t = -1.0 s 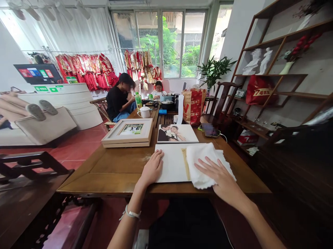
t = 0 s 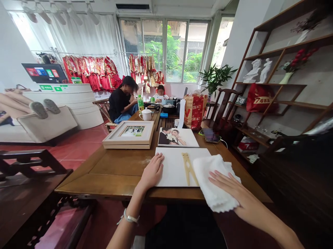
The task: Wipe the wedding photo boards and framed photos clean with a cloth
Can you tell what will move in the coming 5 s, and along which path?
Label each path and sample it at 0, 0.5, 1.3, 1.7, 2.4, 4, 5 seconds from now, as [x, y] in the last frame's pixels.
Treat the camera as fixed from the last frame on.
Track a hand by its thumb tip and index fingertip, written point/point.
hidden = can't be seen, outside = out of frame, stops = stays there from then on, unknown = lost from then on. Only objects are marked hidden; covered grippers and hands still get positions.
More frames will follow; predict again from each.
white cleaning cloth: [216, 181] [201, 155] [193, 153] [197, 174] [192, 153] [182, 158] [181, 154]
right hand: [235, 201]/[208, 179] [208, 171]/[193, 156] [187, 161]/[183, 149] [215, 197]/[189, 176] [185, 160]/[178, 152] [188, 172]/[173, 160] [179, 165]/[172, 162]

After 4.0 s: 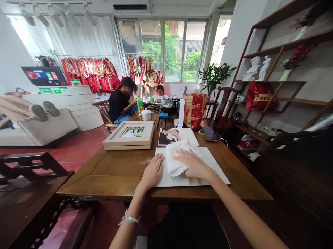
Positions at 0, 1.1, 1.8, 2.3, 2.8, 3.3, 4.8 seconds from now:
white cleaning cloth: [182, 158] [181, 154] [186, 158] [193, 165] [208, 173] [209, 160] [206, 156]
right hand: [188, 172]/[173, 159] [179, 164]/[172, 162] [189, 176]/[173, 158] [210, 186]/[187, 166] [206, 190]/[192, 169] [207, 165]/[201, 154] [200, 158]/[197, 150]

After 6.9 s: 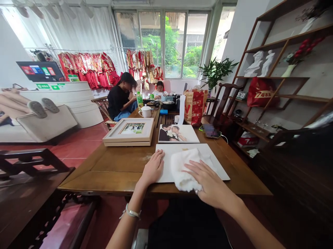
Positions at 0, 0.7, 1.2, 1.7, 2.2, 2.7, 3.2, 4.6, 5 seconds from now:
white cleaning cloth: [189, 169] [186, 171] [179, 151] [185, 160] [188, 171] [205, 152] [215, 167] hidden hidden
right hand: [202, 189]/[182, 171] [197, 187]/[172, 168] [177, 159]/[167, 149] [186, 172]/[174, 161] [198, 191]/[179, 176] [206, 160]/[201, 148] [225, 182]/[209, 162] unknown

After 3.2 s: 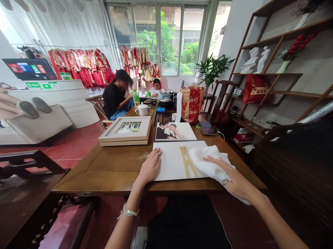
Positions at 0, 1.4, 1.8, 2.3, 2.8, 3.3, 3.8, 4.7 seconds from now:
white cleaning cloth: [212, 164] hidden hidden [181, 170] [176, 149] [187, 177] [177, 161] [208, 152]

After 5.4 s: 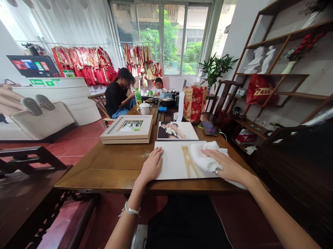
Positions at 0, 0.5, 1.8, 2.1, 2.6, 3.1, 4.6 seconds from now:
white cleaning cloth: [209, 157] [194, 148] [194, 152] [182, 147] [184, 158] [181, 163] [202, 151]
right hand: [213, 167]/[202, 154] [192, 148]/[187, 142] [198, 164]/[183, 150] [179, 157]/[169, 148] [195, 175]/[177, 159] [183, 181]/[165, 162] [209, 166]/[192, 151]

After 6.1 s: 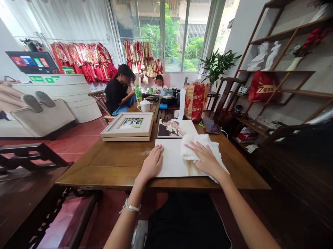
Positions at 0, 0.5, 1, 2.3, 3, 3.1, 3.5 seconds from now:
white cleaning cloth: [200, 150] [203, 164] [183, 146] [186, 157] [186, 169] [193, 160] [191, 151]
right hand: [200, 163]/[187, 147] [212, 185]/[189, 162] [179, 157]/[172, 149] [181, 171]/[172, 159] [199, 187]/[181, 175] [203, 175]/[188, 163] [186, 167]/[173, 150]

